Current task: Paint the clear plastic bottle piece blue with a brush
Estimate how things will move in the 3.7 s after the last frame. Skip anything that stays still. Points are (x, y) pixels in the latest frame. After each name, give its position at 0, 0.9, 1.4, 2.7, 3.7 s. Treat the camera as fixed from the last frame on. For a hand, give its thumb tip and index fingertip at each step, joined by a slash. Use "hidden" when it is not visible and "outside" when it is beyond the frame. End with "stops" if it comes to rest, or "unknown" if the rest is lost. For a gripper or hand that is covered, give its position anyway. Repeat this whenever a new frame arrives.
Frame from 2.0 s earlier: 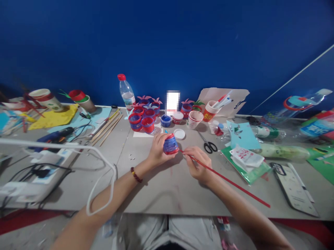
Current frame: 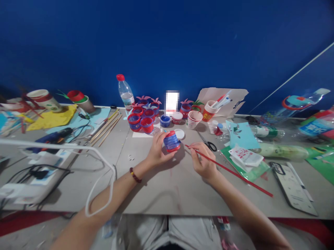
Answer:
long red paintbrush: (224, 168) (220, 173) (221, 166) (221, 151) (219, 140)
left hand: (175, 151)/(170, 133) (175, 150)/(171, 134) (175, 150)/(171, 132) (177, 158)/(173, 137) (176, 157)/(175, 138)
right hand: (193, 150)/(188, 151) (186, 156)/(181, 156) (196, 145)/(191, 144) (199, 139)/(195, 137) (196, 139)/(195, 142)

